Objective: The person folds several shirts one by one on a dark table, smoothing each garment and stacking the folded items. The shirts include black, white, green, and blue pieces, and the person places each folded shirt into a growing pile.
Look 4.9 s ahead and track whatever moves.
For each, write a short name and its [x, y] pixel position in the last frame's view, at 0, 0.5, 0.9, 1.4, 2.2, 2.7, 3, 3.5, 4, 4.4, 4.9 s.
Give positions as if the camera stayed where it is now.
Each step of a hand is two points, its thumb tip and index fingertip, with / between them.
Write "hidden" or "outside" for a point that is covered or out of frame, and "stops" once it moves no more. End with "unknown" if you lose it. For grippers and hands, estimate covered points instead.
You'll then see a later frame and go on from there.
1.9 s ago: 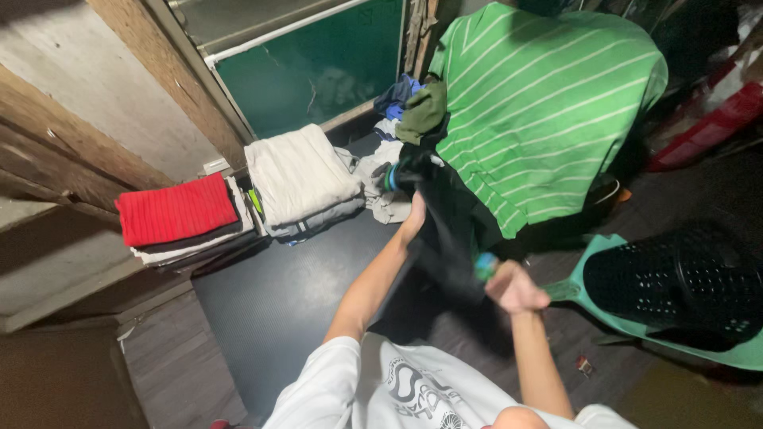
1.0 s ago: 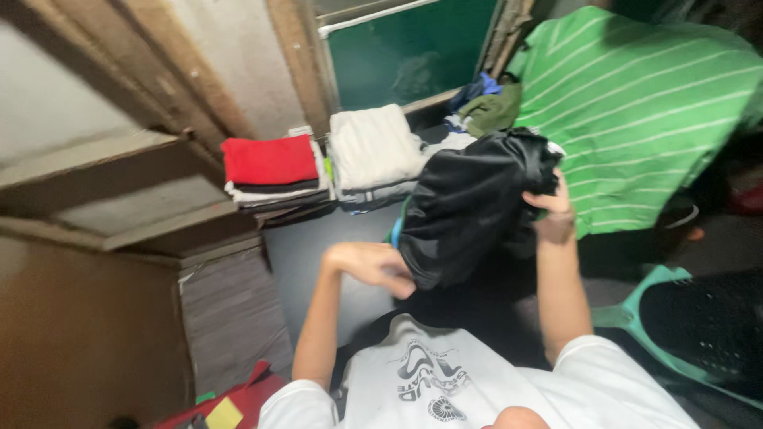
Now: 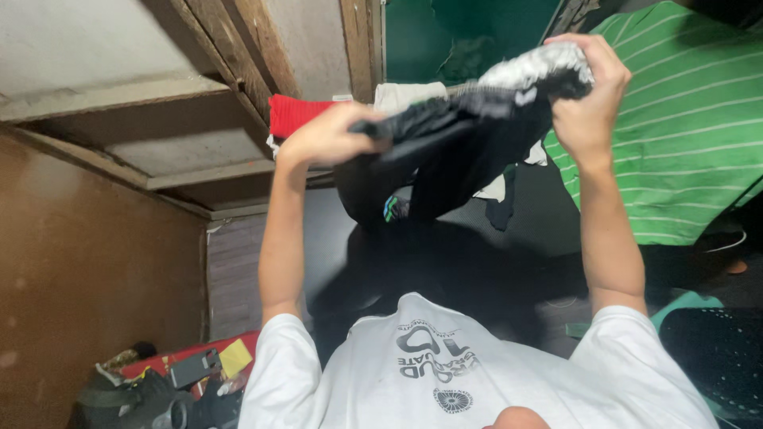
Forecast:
black track pants with green and blue stripes: [459, 149] [553, 243] [534, 212] [380, 254] [404, 252] [379, 258] [375, 260] [376, 267] [401, 252] [394, 237] [411, 241]
left hand: [382, 141]/[391, 122] [458, 300]/[469, 254] [459, 268]/[448, 223] [337, 232]/[324, 234] [407, 200]/[398, 200] [347, 213]/[346, 206] [345, 217]/[342, 207] [348, 227]/[344, 204] [333, 234]/[317, 217] [315, 242]/[293, 228] [351, 258]/[327, 232]
right hand: [560, 77]/[561, 44] [613, 229]/[590, 208] [574, 135]/[579, 106] [400, 194]/[407, 184] [483, 261]/[494, 258] [412, 334]/[413, 330] [400, 308]/[415, 283] [411, 302]/[415, 295] [487, 268]/[501, 249] [502, 216]/[503, 216] [531, 260]/[535, 248]

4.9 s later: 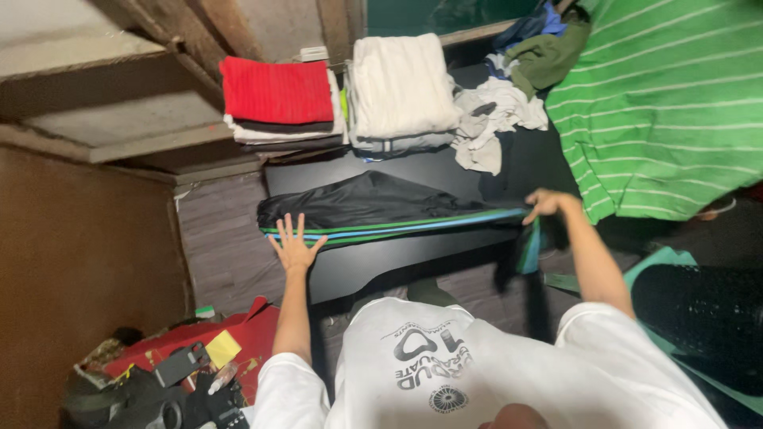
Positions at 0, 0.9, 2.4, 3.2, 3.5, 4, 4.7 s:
black track pants with green and blue stripes: [393, 212] [405, 199] [409, 197] [409, 186] [406, 194] [412, 190] [433, 231]
left hand: [329, 235]/[299, 209] [341, 245]/[333, 232] [336, 240]/[327, 231] [332, 241]/[325, 237] [335, 247]/[327, 241] [334, 248]/[326, 241] [328, 252]/[309, 233]
right hand: [519, 225]/[522, 211] [519, 168]/[539, 154] [507, 116]/[512, 128] [550, 99]/[556, 85] [528, 156]/[542, 148] [552, 129]/[558, 125] [572, 214]/[582, 223]

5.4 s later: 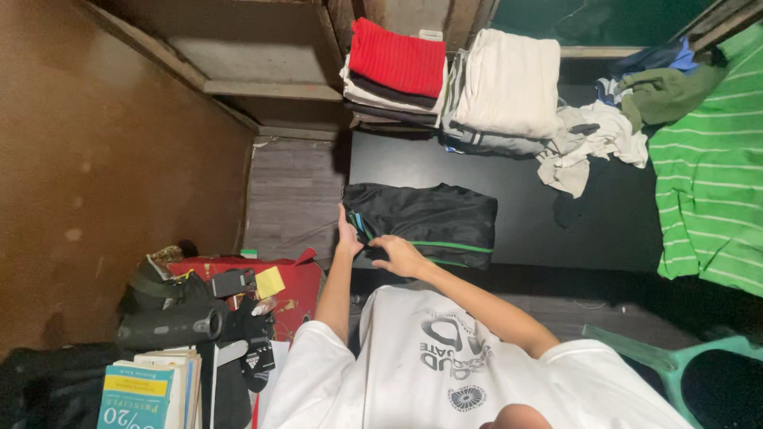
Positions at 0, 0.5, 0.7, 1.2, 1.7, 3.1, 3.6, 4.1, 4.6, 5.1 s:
black track pants with green and blue stripes: [423, 223] [420, 223] [427, 223] [479, 221] [440, 222] [457, 217] [557, 77] [536, 82] [544, 59] [544, 59]
off-white T-shirt with gray band: [570, 155] [570, 155] [570, 155] [570, 155] [570, 155] [570, 155] [570, 155] [570, 155] [589, 144] [649, 111]
left hand: [339, 200]/[366, 205] [344, 209]/[334, 199] [388, 223]/[373, 203] [445, 224]/[436, 199] [410, 201]/[408, 201] [440, 208]/[436, 213] [498, 70]/[494, 60] [492, 83]/[475, 78] [528, 110]/[526, 89] [522, 130]/[523, 99]
right hand: [374, 262]/[372, 242] [483, 204]/[502, 203] [491, 203]/[504, 204] [550, 197]/[568, 193] [450, 167]/[464, 161] [465, 227]/[476, 224] [587, 93]/[591, 76] [582, 128]/[588, 128] [591, 131]/[597, 108] [715, 101]/[715, 97]

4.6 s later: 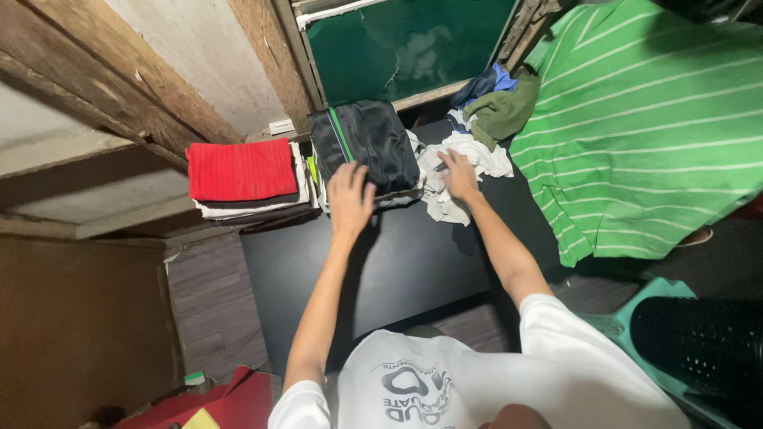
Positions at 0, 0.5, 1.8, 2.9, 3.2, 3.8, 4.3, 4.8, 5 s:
off-white T-shirt with gray band: [446, 185] [464, 156] [400, 206] [384, 196] [404, 293] [379, 305] [365, 277] stops
left hand: [370, 185]/[361, 168] [380, 196]/[368, 170] [155, 182]/[126, 176] [223, 241]/[204, 229] [208, 392]/[198, 393] [275, 253]/[267, 248] [302, 270]/[281, 250] [323, 268]/[284, 249] [336, 254]/[311, 244]
right hand: [443, 173]/[438, 154] [506, 139]/[507, 134] [549, 221]/[537, 147] [539, 180]/[519, 163] [585, 293]/[562, 278] [449, 226]/[456, 226] [445, 226]/[455, 221] [439, 216]/[451, 210] [457, 215]/[463, 218]

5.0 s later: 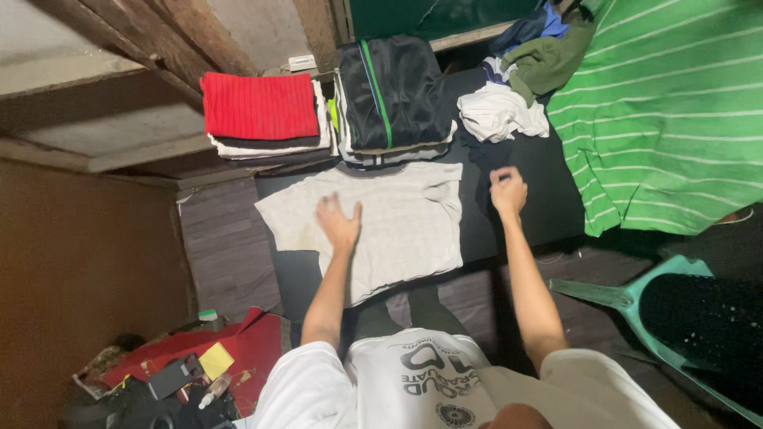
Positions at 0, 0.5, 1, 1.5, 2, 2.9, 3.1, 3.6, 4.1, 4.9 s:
off-white T-shirt with gray band: [387, 226] [372, 225] [370, 221] [374, 219] [362, 234] [363, 236] [374, 234] [380, 235] [394, 224] [369, 237]
left hand: [360, 205]/[335, 194] [447, 205]/[438, 185] [434, 195]/[436, 179] [457, 177]/[450, 156] [282, 237]/[260, 245] [284, 219]/[269, 214] [341, 233]/[335, 217] [332, 230]/[321, 205] [448, 196]/[452, 186] [419, 189]/[422, 174]
right hand: [490, 171]/[495, 174] [446, 233]/[459, 224] [463, 232]/[452, 214] [456, 238]/[449, 220] [417, 239]/[419, 238] [398, 249]/[399, 246] [399, 249]/[401, 245] [433, 241]/[435, 237] [460, 264]/[474, 257] [414, 294]/[416, 281]

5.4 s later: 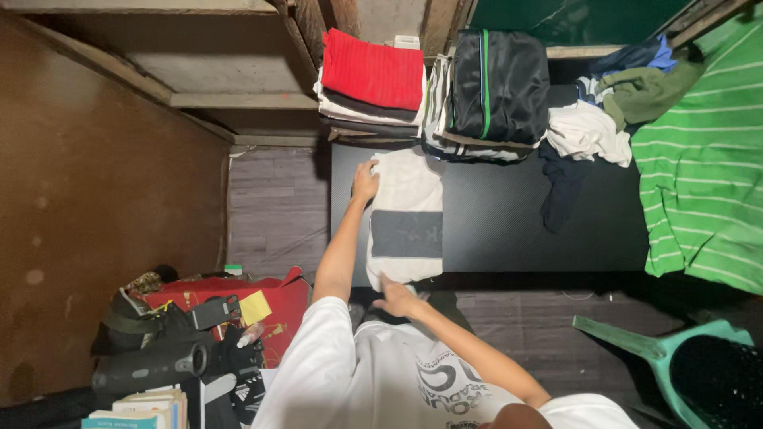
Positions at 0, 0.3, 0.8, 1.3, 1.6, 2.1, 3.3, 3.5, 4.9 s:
off-white T-shirt with gray band: [407, 220] [410, 222] [422, 231] [445, 216] [449, 217] [452, 221] [398, 221] [400, 219] [406, 224]
left hand: [377, 174]/[377, 157] [410, 182]/[423, 166] [396, 178]/[389, 156] [378, 226]/[356, 207] [393, 227]/[373, 196] [399, 240]/[374, 198] [370, 222]/[364, 216] [361, 218]/[362, 209] [377, 245]/[363, 251]
right hand: [374, 301]/[383, 269] [423, 272]/[433, 269] [461, 283]/[466, 277] [551, 190]/[558, 186] [529, 243]/[545, 247] [528, 255]/[548, 269] [424, 211]/[423, 200] [440, 192]/[449, 173] [446, 250]/[457, 244]

